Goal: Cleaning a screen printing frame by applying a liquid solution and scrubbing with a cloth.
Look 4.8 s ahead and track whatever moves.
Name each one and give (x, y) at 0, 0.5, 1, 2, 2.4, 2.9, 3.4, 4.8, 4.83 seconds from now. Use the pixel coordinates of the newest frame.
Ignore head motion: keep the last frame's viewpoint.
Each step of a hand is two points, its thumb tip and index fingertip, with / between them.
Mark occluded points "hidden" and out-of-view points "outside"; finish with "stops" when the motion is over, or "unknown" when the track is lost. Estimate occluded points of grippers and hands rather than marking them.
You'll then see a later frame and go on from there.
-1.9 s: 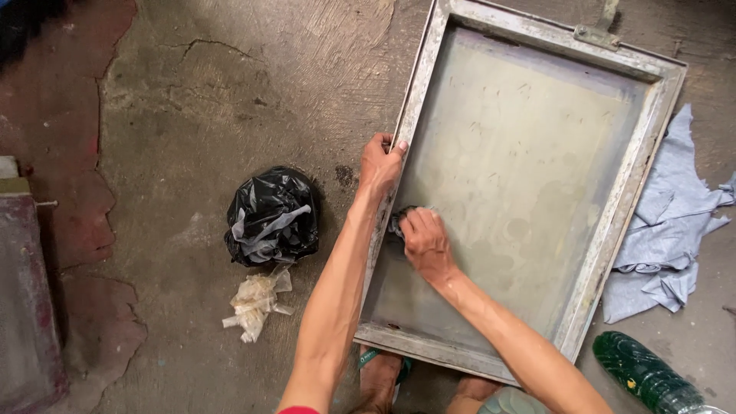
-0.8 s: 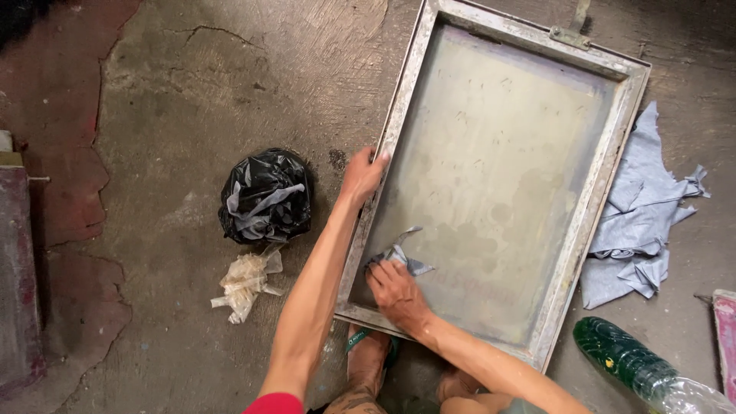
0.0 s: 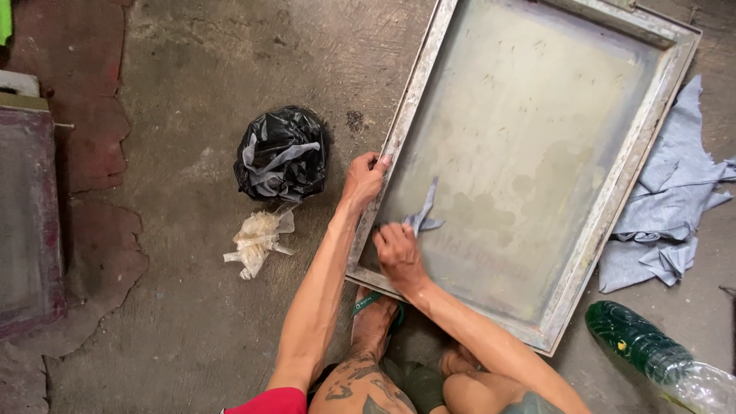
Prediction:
small blue-grey cloth: (419, 219) (419, 144) (412, 215) (424, 207) (427, 198) (436, 232) (448, 227) (421, 233) (418, 242)
left hand: (387, 159)/(387, 160) (375, 182)/(375, 183) stops
right hand: (382, 236)/(382, 241) (426, 150)/(421, 153) (383, 241)/(378, 241) (407, 232)/(404, 228) (408, 224)/(404, 222) (423, 265)/(426, 266) (457, 247)/(462, 235) (430, 248)/(426, 246) (427, 262)/(422, 258)

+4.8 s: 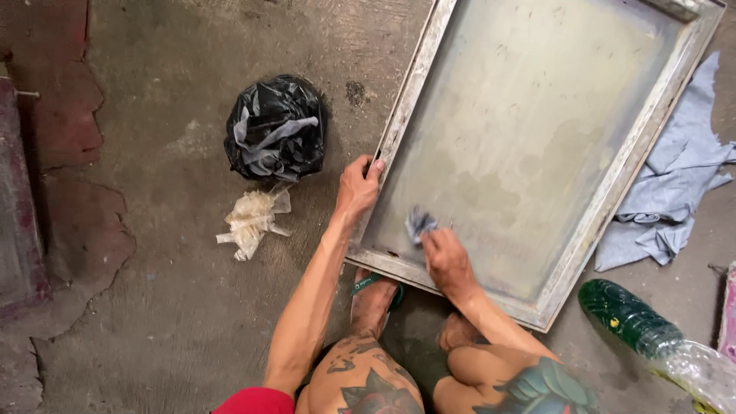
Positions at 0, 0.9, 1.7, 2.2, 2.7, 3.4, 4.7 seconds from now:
small blue-grey cloth: (420, 224) (398, 162) (424, 99) (413, 171) (416, 119) (388, 193) (510, 234)
left hand: (379, 161)/(380, 164) (379, 159)/(380, 163) (377, 162)/(379, 166) (399, 121)/(394, 118) (400, 120)/(396, 118) (398, 124)/(394, 121) (421, 146)/(434, 101)
right hand: (429, 245)/(424, 241) (403, 182)/(402, 183) (422, 118)/(423, 125) (406, 170)/(409, 175) (416, 138)/(416, 138) (397, 193)/(398, 200) (518, 243)/(512, 233)

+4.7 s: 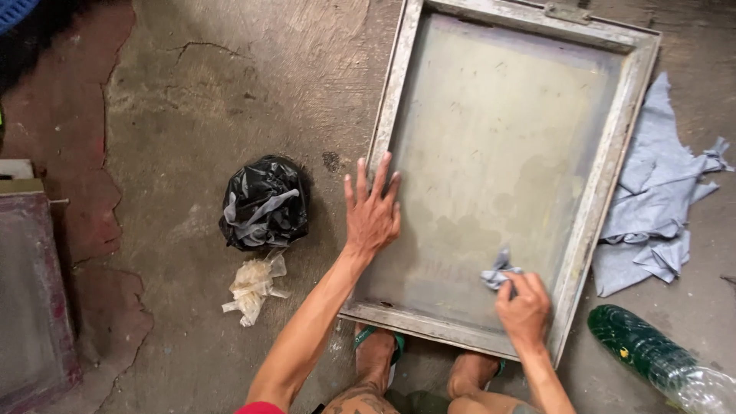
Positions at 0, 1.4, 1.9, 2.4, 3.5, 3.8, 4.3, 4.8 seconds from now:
small blue-grey cloth: (500, 274) (531, 269) (531, 269) (531, 269) (531, 269) (531, 269) (524, 259) (469, 262)
plastic bottle of green liquid with red cap: (666, 365) (677, 368) (651, 350) (502, 329) (644, 383) (686, 399) stops
left hand: (396, 205)/(398, 166) (389, 270)/(384, 242) (389, 289)/(384, 257) (372, 300)/(370, 276) (404, 289)/(385, 256) (401, 276)/(388, 246) (394, 282)/(386, 253) (389, 276)/(382, 242)
right hand: (509, 282)/(502, 273) (658, 365)/(672, 374) (494, 360)/(500, 352) (486, 356)/(491, 305) unknown

